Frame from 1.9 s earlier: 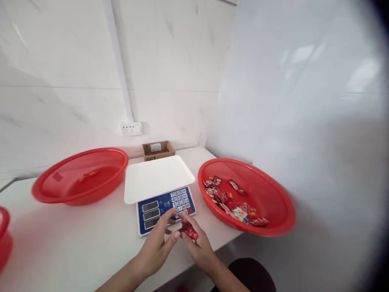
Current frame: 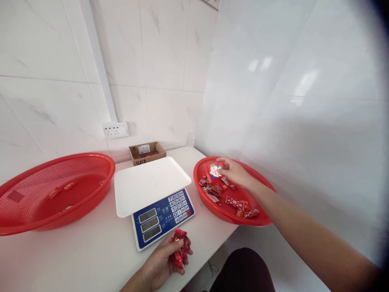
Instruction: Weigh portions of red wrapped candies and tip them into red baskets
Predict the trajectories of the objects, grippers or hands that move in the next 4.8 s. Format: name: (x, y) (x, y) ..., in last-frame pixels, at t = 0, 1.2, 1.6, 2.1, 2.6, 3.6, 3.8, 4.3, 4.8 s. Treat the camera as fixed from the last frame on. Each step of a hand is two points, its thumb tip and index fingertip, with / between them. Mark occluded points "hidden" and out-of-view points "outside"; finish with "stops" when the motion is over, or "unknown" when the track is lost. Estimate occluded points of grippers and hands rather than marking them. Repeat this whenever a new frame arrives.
large red packet with white cartoon print: (214, 170) (163, 177) stops
bunch of shiny red candies: (180, 249) (179, 247) (178, 249) (179, 251) (178, 251) (185, 263) (166, 226) (126, 177) (191, 278)
small red packet with gold print: hidden hidden hidden hidden hidden (183, 244) (166, 211) (146, 186) (146, 186)
small dark red wrapped candy: hidden hidden (207, 181) (195, 159) (170, 162) (149, 170) stops
small dark red wrapped candy: hidden hidden hidden (196, 165) (175, 174) stops
red and white wrapped candy: hidden hidden hidden hidden hidden (238, 202) (236, 203) (238, 206) (241, 212)
left hand: (184, 238)/(186, 239) (182, 237)/(184, 237) (183, 239)/(184, 238) (182, 242)/(184, 239) (182, 243)/(184, 239) (191, 244)/(189, 244) (169, 211)/(171, 214) (135, 172)/(136, 172) (200, 281)/(199, 271)
right hand: (218, 170)/(215, 162) (215, 197)/(206, 179) (214, 186)/(206, 182) (195, 164)/(193, 157) (168, 167)/(166, 161) (229, 201)/(226, 190) (227, 200)/(224, 191) (229, 204)/(226, 194) (229, 209)/(225, 198)

